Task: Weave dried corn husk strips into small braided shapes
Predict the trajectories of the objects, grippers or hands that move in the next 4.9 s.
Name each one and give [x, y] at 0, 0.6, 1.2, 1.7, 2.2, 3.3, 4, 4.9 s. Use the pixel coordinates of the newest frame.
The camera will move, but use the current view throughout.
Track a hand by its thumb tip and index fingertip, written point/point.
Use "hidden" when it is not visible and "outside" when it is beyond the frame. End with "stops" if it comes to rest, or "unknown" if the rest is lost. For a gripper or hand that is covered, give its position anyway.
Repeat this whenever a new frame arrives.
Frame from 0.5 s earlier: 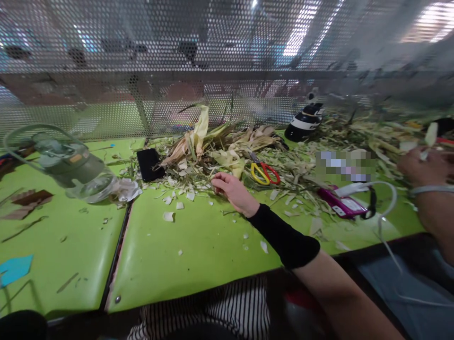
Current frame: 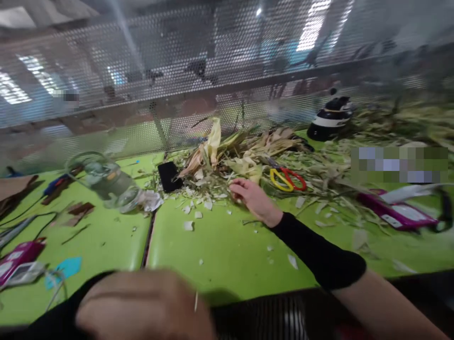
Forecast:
thin braided corn husk strip: [229, 186] [224, 184] [239, 176] [233, 177] [237, 177] [222, 193] [215, 196] [204, 179]
left hand: outside/[216, 321] [214, 181]/[214, 165] [156, 148]/[158, 151] [220, 149]/[223, 160] [206, 155]/[208, 149] [220, 197]/[219, 195] [212, 202]/[211, 202] [202, 178]/[198, 180]
right hand: [225, 186]/[230, 188] [225, 186]/[233, 187] [237, 174]/[245, 175] [232, 180]/[237, 183] [238, 181]/[241, 181] [222, 196]/[225, 200] [217, 193]/[223, 198] [204, 176]/[209, 181]

